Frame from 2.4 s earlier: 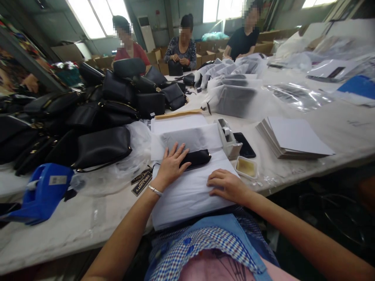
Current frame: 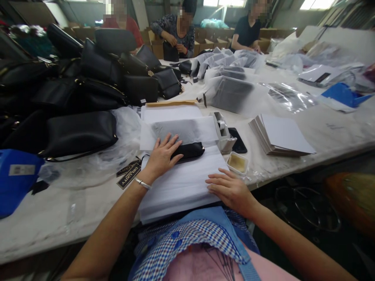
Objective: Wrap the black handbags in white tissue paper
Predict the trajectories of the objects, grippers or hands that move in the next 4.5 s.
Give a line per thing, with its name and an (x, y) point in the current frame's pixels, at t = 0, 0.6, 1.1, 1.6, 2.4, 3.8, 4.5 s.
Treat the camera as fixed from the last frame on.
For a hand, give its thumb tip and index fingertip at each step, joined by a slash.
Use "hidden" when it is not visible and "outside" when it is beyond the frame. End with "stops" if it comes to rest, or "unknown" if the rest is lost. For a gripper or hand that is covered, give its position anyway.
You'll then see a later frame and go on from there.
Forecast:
white tissue paper sheet: (182, 160) (182, 157) (178, 139) (179, 139) stops
left hand: (182, 155)/(182, 142) (180, 146)/(181, 139) (171, 139)/(171, 141) (167, 129)/(166, 131) (182, 141)/(185, 132) stops
right hand: (212, 191)/(206, 189) (209, 159)/(208, 158) (191, 127)/(191, 128) (192, 123)/(192, 125) (200, 119)/(198, 117) (235, 145)/(235, 148) (231, 138)/(227, 138)

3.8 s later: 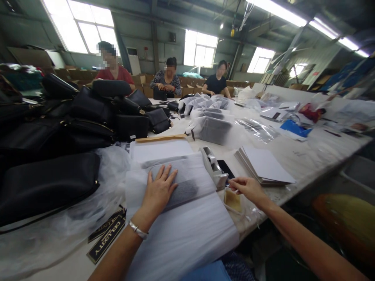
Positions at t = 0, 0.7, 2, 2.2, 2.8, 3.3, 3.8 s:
black handbag: (173, 183) (173, 184) (173, 182) (173, 182) (172, 184) (168, 185) (163, 185)
white tissue paper sheet: (175, 182) (173, 182) (173, 181) (173, 181) (172, 182) (169, 182) (166, 182)
right hand: (228, 182)/(228, 184) (225, 178)/(220, 177) (220, 169)/(219, 172) (225, 169)/(224, 170) (232, 186)/(231, 187) (194, 178)/(192, 179) (155, 170)/(160, 168)

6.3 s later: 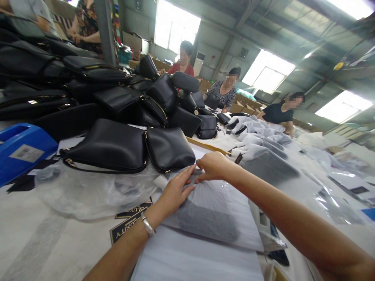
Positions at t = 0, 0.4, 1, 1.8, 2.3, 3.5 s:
black handbag: (205, 212) (213, 213) (220, 214) (273, 233) (324, 182) (271, 165)
white tissue paper sheet: (206, 208) (213, 208) (221, 211) (272, 229) (319, 177) (270, 163)
left hand: (194, 186)/(197, 165) (197, 180)/(201, 167) (212, 182)/(209, 168) (209, 210)/(204, 186) (276, 174)/(265, 146) (261, 209)/(250, 207)
right hand: (196, 181)/(202, 170) (222, 175)/(221, 171) (230, 225)/(218, 207) (268, 226)/(252, 206) (355, 171)/(327, 170) (283, 152)/(272, 156)

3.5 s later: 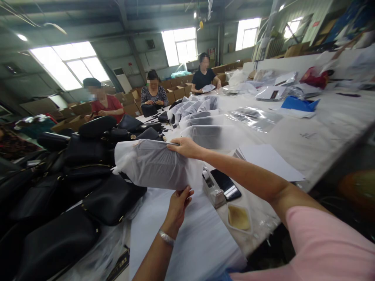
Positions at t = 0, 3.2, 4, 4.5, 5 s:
black handbag: (161, 165) (200, 115) stops
white tissue paper sheet: (159, 165) (200, 115) stops
black handbag: (114, 199) (114, 199) (114, 199) (112, 197) (105, 196)
right hand: (167, 146)/(169, 150) (197, 129)/(198, 128) (134, 184)/(133, 176) (124, 186)/(132, 188) (129, 178)/(132, 182)

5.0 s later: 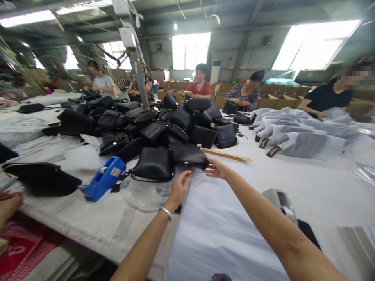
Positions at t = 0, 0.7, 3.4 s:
black handbag: (189, 157) (190, 156) (263, 199)
clear plastic bag: (149, 194) (149, 194) (128, 170)
left hand: (191, 177)/(190, 173) (186, 157)/(173, 153) (161, 168)/(167, 162)
right hand: (207, 157)/(206, 161) (205, 153)/(202, 162) (277, 207)/(263, 200)

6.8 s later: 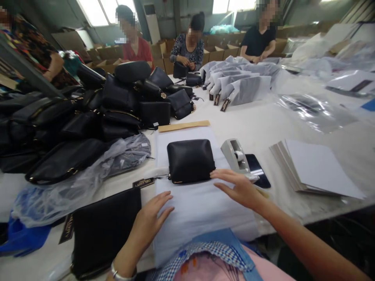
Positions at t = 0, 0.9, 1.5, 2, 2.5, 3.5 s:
black handbag: (190, 161) (190, 161) (190, 161) (190, 161) (190, 161) (195, 179)
white tissue paper sheet: (196, 195) (197, 198) (200, 209) (198, 209) (202, 210) (191, 158)
left hand: (171, 207)/(172, 195) (175, 241)/(182, 230) (186, 258)/(188, 234) (183, 249)/(188, 233) (172, 223)/(176, 211) (180, 188)/(180, 175)
right hand: (217, 182)/(210, 175) (232, 227)/(223, 224) (227, 251)/(219, 234) (259, 223)/(257, 207) (256, 194)/(251, 184) (194, 143)/(192, 142)

